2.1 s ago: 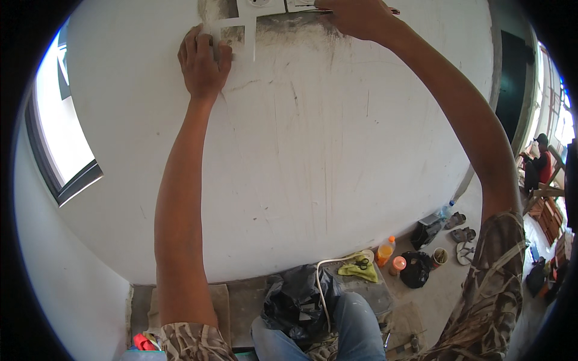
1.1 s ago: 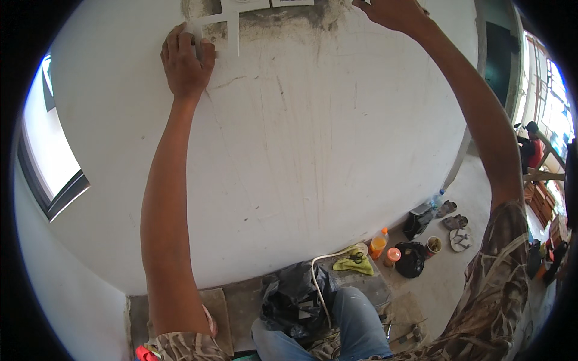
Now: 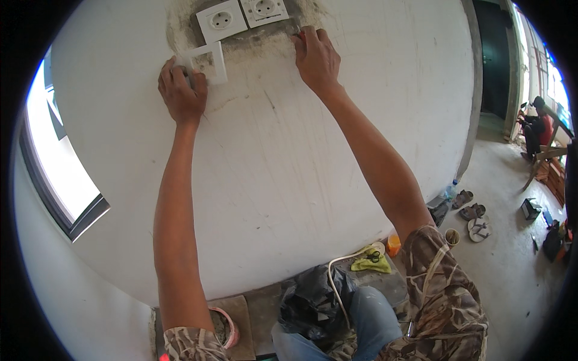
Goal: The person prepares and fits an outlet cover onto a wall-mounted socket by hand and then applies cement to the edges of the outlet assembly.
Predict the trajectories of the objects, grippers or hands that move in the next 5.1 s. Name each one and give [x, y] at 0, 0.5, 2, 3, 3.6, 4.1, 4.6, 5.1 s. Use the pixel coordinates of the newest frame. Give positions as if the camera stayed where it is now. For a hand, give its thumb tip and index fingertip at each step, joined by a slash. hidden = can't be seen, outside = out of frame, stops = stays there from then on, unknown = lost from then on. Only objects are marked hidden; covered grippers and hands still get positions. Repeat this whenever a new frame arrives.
white square outlet cover frame: [205, 65] [205, 66] [208, 60] outside outside [267, 7] [268, 6] [260, 1]
left hand: [197, 68]/[185, 69] [197, 70]/[184, 69] [202, 66]/[189, 61] [257, 5]/outside outside outside [264, 22]/outside [258, 36]/[243, 9]
right hand: [293, 39]/[301, 36] [291, 39]/[297, 34] [407, 325]/[409, 322] [276, 10]/outside outside outside [283, 12]/outside [301, 41]/[283, 16]

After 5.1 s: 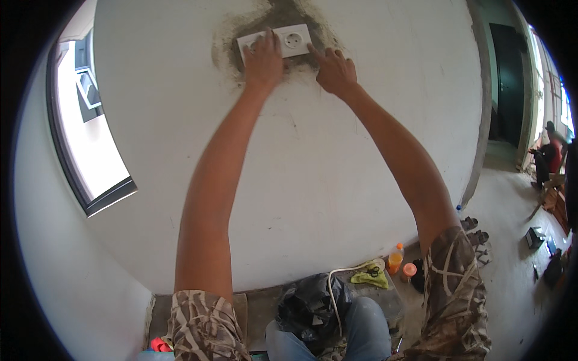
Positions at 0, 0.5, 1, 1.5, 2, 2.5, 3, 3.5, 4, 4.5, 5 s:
white square outlet cover frame: [293, 41] [294, 39] [295, 42] [289, 39] [287, 43] [288, 43] [304, 45] stops
left hand: [289, 62]/[277, 36] [292, 80]/[283, 56] [289, 62]/[276, 31] [253, 69]/[238, 45] [259, 64]/[245, 42] [276, 57]/[270, 35] [343, 283]/[339, 280] [350, 333]/[345, 332] [349, 335]/[345, 336] [334, 328]/[336, 324] [354, 353]/[358, 343]
right hand: [324, 70]/[311, 46] [313, 72]/[308, 45] [297, 57]/[294, 26] [287, 60]/[282, 26] [289, 59]/[283, 26] [292, 55]/[288, 26] [327, 285]/[330, 282] [318, 338]/[321, 335] [307, 340]/[310, 337] [319, 332]/[321, 330] [319, 335]/[321, 334]

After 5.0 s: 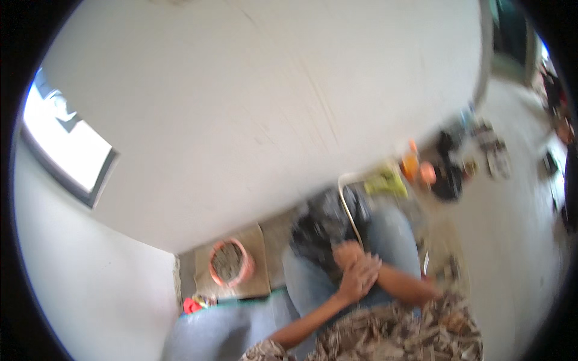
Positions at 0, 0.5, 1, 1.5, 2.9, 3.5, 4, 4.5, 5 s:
left hand: [375, 277]/[379, 264] [376, 260]/[376, 252] [354, 241]/[354, 236] [368, 258]/[367, 249] [350, 251]/[350, 248] [358, 255]/[358, 253] [359, 258]/[359, 252] [337, 252]/[337, 249] [350, 263]/[354, 252]
right hand: [336, 257]/[339, 256] [337, 263]/[342, 260] [338, 251]/[333, 247] [335, 264]/[333, 260] [337, 265]/[335, 261] [331, 267]/[329, 264] [330, 268]/[329, 264] [334, 269]/[335, 265] [333, 265]/[332, 259]

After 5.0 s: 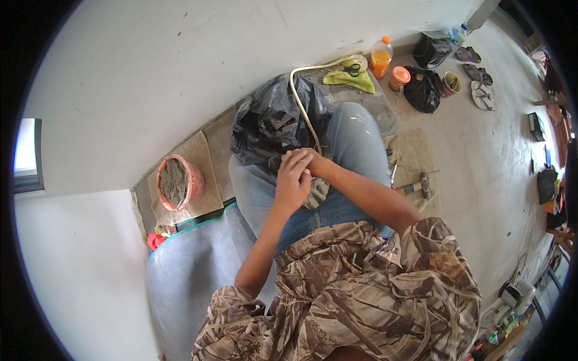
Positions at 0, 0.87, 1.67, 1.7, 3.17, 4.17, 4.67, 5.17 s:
left hand: [305, 170]/[309, 157] [278, 157]/[273, 150] [255, 167]/[235, 161] [255, 167]/[235, 161] [266, 152]/[247, 148] [260, 150]/[242, 148] [260, 151]/[245, 148] [254, 164]/[238, 162]
right hand: [288, 171]/[286, 164] [330, 118]/[331, 112] [361, 91]/[353, 100] [362, 94]/[354, 103] [348, 51]/[344, 49] unknown

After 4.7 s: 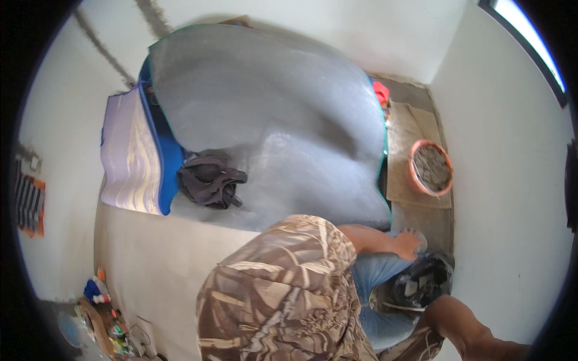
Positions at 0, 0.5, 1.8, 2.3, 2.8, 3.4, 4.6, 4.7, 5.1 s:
white square socket unit: hidden hidden [407, 285] [409, 294] [401, 311] [397, 308] [393, 307] [392, 308] [386, 299]
left hand: [414, 259]/[421, 244] [409, 253]/[416, 236] [408, 283]/[416, 280] [416, 290]/[412, 289] [418, 291]/[414, 304] [411, 296]/[420, 296] [406, 294]/[409, 295] [405, 292]/[408, 294] [403, 289]/[397, 290]

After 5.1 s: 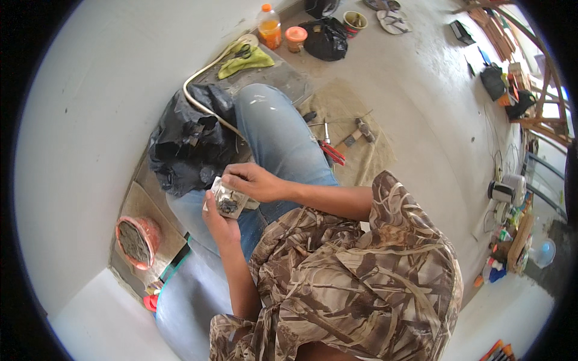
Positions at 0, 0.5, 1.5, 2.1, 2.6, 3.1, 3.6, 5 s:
white square socket unit: [228, 199] [231, 197] [229, 173] [225, 168] [227, 168] [233, 173] [235, 172] [230, 175]
left hand: [205, 193]/[215, 184] [208, 190]/[220, 182] [209, 178]/[214, 167] [210, 181]/[207, 170] [213, 181]/[212, 169] [219, 176]/[224, 168] [221, 175]/[226, 166] [107, 209]/[109, 170]
right hand: [225, 181]/[227, 185] [227, 174]/[233, 186] [237, 154]/[231, 160] [236, 156]/[230, 157] [236, 157]/[230, 158] [235, 155]/[230, 159] [235, 154]/[230, 157] [226, 169]/[226, 172]

